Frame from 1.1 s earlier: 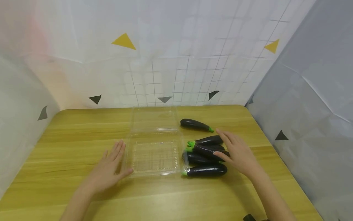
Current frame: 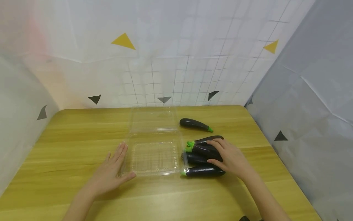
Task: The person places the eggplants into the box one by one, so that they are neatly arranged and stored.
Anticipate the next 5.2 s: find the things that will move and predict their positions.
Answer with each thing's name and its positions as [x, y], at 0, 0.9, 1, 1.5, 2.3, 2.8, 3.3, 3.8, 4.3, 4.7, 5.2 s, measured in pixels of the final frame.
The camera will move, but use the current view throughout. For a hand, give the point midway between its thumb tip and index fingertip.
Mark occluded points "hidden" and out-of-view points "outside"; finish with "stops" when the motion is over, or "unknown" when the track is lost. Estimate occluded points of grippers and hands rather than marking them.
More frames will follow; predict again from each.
dark purple eggplant with green stem: [208, 152] [208, 152] [208, 152] [208, 151] [207, 149] [202, 149] [193, 149] [172, 151] [160, 152] [152, 159] [154, 163]
right hand: [211, 152] [213, 153] [213, 153] [213, 153] [213, 151] [208, 151] [199, 151] [180, 152] [167, 153] [159, 160] [160, 162]

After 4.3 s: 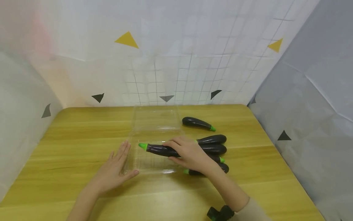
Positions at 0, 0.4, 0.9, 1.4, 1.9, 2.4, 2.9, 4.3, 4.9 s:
dark purple eggplant with green stem: [162, 150] [155, 158] [156, 161] [155, 161] [157, 153] stops
dark purple eggplant with green stem: [206, 171] [206, 171] [206, 171] [206, 171] [206, 171] [206, 171] [205, 169] [200, 150] [184, 152]
right hand: [169, 152] [161, 158] [162, 160] [165, 157] [183, 150] [206, 166] [211, 171] [207, 152] [194, 153]

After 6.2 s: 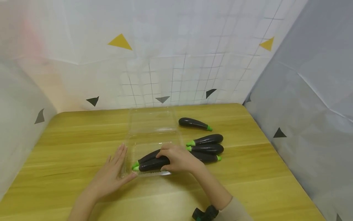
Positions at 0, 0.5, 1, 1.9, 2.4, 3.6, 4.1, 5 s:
right hand: [162, 164] [161, 166] [164, 162] [189, 157] [196, 156] [199, 158] [202, 160] [203, 165]

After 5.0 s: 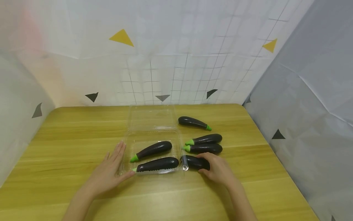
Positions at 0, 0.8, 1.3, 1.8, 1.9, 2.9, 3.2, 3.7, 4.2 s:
dark purple eggplant with green stem: [199, 163] [203, 161] [205, 158] [204, 156] [204, 157] [194, 149] [180, 148] [162, 151] [159, 154]
right hand: [202, 164] [205, 162] [208, 160] [208, 159] [208, 159] [197, 151] [182, 149] [165, 152] [161, 153]

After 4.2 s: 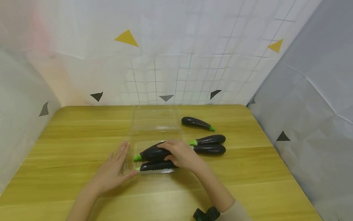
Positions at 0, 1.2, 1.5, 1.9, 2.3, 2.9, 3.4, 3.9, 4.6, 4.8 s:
dark purple eggplant with green stem: [207, 149] [207, 149] [207, 149] [207, 149] [208, 150] [208, 152] [208, 151] [206, 142] [179, 139] [173, 140]
right hand: [165, 153] [168, 152] [182, 153] [201, 148] [208, 150] [211, 152] [210, 153] [209, 144] [183, 140] [177, 141]

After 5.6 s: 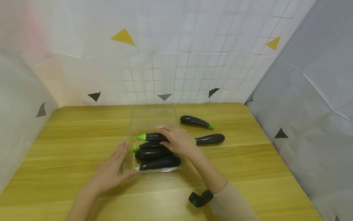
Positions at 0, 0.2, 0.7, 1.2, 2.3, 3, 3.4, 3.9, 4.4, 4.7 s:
right hand: [162, 138] [161, 138] [170, 135] [182, 136] [202, 140] [209, 139] [211, 139] [213, 141] [216, 143] [216, 144]

